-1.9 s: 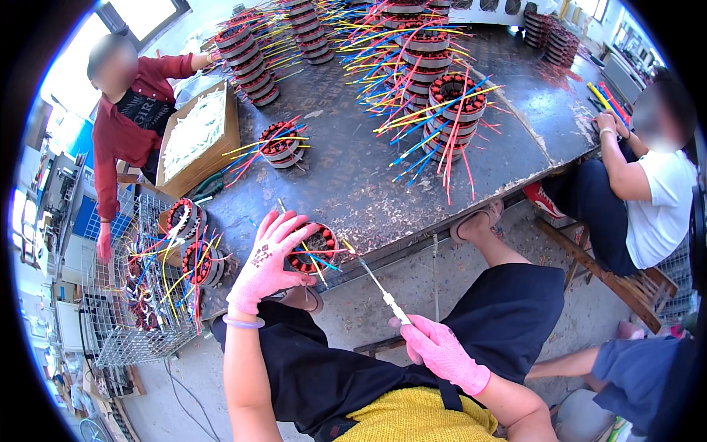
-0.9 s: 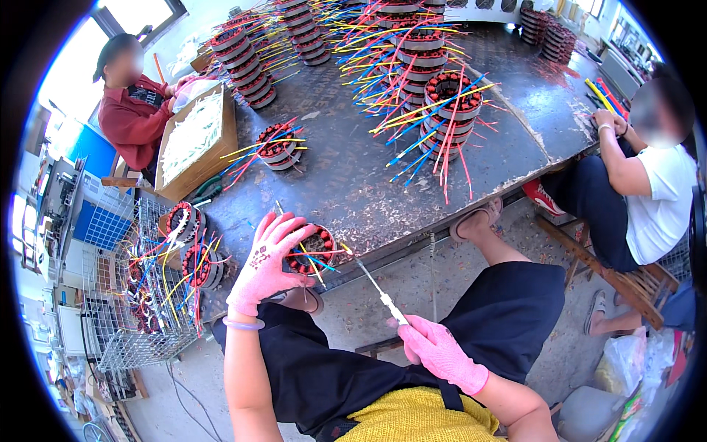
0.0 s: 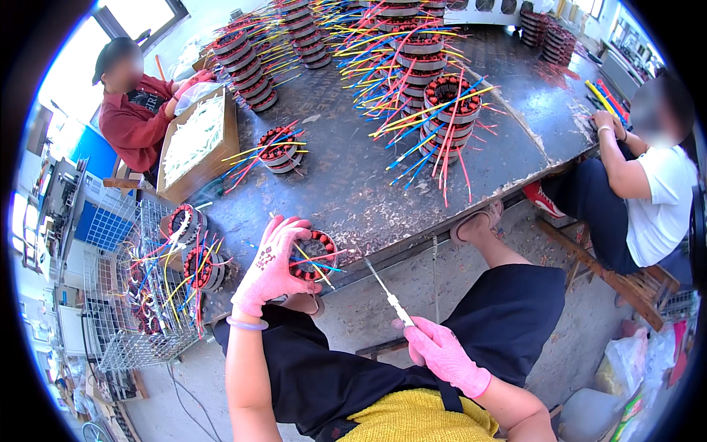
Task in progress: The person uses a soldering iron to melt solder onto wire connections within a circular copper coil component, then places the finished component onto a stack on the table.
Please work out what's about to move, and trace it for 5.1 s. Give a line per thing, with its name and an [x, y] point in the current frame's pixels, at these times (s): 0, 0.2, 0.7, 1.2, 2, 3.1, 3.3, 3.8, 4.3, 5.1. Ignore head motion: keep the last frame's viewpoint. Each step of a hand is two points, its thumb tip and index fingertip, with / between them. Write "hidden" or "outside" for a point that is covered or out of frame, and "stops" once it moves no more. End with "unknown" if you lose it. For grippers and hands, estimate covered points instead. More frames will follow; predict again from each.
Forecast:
slim metal soldering torch: [399, 308] [407, 308] [406, 313] [400, 311] [480, 293] [505, 265] [506, 263] [504, 266] [505, 276] [474, 279]
copper coil ring with colored leads: [310, 256] [313, 251] [304, 239] [302, 240] [295, 226] [275, 136] [275, 140] stops
left hand: [316, 285]/[309, 235] [321, 279]/[310, 233] [309, 257]/[288, 228] [307, 259]/[285, 231] [325, 263]/[274, 184] [296, 158]/[261, 118] [293, 169]/[263, 118] [286, 169]/[263, 120] [291, 167]/[261, 118] [296, 163]/[268, 115]
right hand: [408, 330]/[394, 327] [417, 330]/[401, 324] [421, 340]/[401, 333] [415, 340]/[395, 332] [484, 313]/[477, 334] [513, 284]/[508, 306] [517, 289]/[512, 312] [514, 288]/[509, 316] [514, 297]/[509, 324] [484, 311]/[461, 299]

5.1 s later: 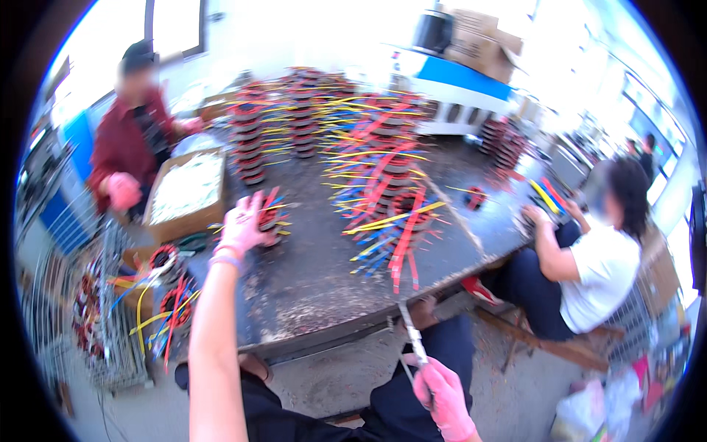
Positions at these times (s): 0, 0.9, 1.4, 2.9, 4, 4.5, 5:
slim metal soldering torch: [418, 344] [418, 347] [431, 350] [424, 346] [421, 346] [424, 347] [426, 351]
left hand: [272, 241]/[258, 192] [267, 242]/[259, 194] [260, 245]/[255, 196] [267, 242]/[256, 190] [267, 238]/[262, 192] [262, 240]/[261, 195] [246, 237]/[241, 191]

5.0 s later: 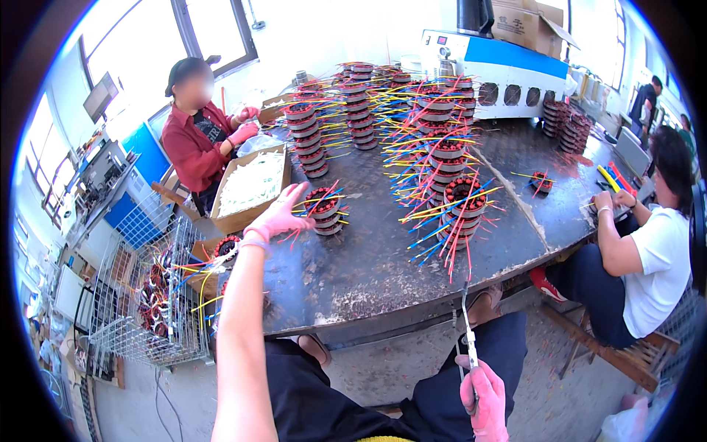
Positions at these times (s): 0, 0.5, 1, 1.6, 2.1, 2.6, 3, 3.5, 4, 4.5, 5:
slim metal soldering torch: [472, 347] [451, 349] [425, 361] [421, 364] [417, 368] [418, 371] [414, 369] [404, 365] stops
copper coil ring with colored leads: [235, 288] [237, 287] [249, 288] [331, 298] stops
left hand: [309, 226]/[304, 184] [248, 292]/[232, 262] [270, 310]/[248, 265] [324, 309]/[334, 278] [330, 313]/[340, 315] [319, 318]/[336, 330] [323, 312]/[329, 313] [313, 315]/[325, 302] [302, 312]/[314, 307] [301, 311]/[315, 306] [293, 306]/[304, 298]
right hand: [476, 367]/[458, 364] [459, 367]/[442, 366] [434, 373]/[420, 384] [427, 375]/[413, 381] [423, 375]/[407, 385] [424, 380]/[408, 386] [419, 380]/[402, 385] [409, 377]/[391, 379] stops

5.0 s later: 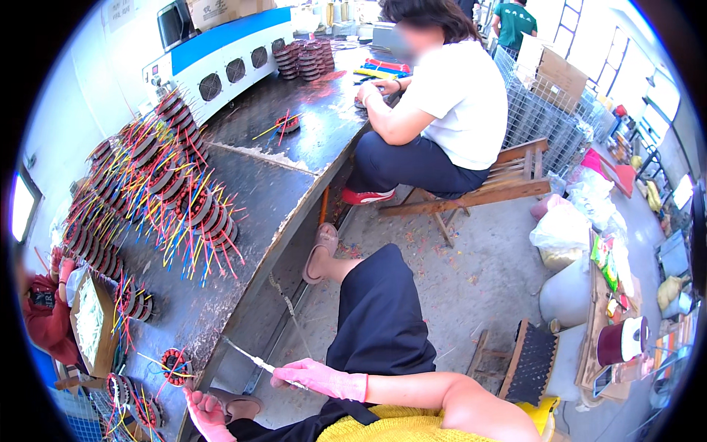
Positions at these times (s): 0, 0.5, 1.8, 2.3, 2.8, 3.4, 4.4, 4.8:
left hand: [180, 391]/[183, 378] [194, 390]/[184, 396] [189, 389]/[193, 400] [189, 398]/[191, 407] [189, 396]/[185, 404] [186, 394]/[199, 404] [187, 406]/[191, 408] [195, 395]/[172, 353]
right hand: [275, 372]/[273, 387] [275, 370]/[273, 384] [274, 379]/[275, 387] [272, 380]/[268, 389] [269, 388]/[275, 395] [269, 388]/[282, 395] [280, 385]/[276, 391] [281, 385]/[280, 390]

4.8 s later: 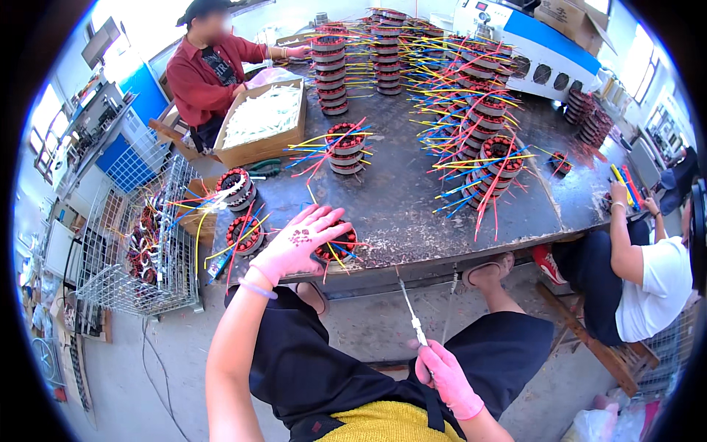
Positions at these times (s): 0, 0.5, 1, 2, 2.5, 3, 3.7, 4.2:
slim metal soldering torch: [420, 331] [414, 333] [406, 330] [404, 330] [403, 330] [401, 329] [410, 329] [405, 326]
left hand: [320, 271]/[351, 225] [349, 275]/[347, 220] stops
right hand: [425, 348]/[410, 346] [419, 346]/[404, 347] [412, 345]/[399, 344] [409, 344]/[396, 346] [409, 346]/[394, 347] [407, 344]/[392, 345] [414, 344]/[399, 343] [411, 343]/[396, 340]

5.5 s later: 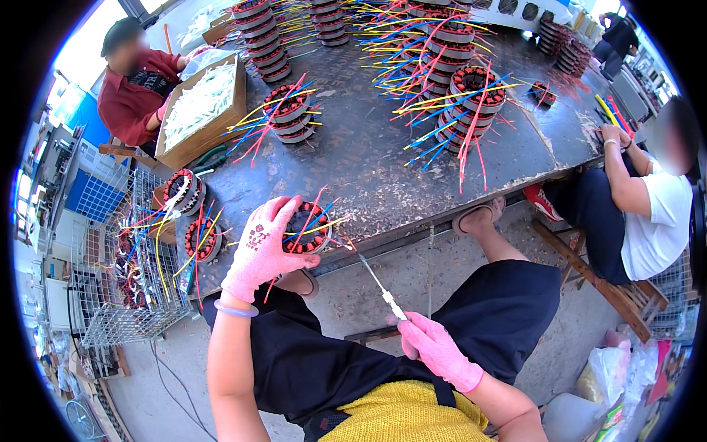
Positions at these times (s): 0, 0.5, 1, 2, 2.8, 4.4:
left hand: [312, 262]/[298, 197] [306, 267]/[313, 207] stops

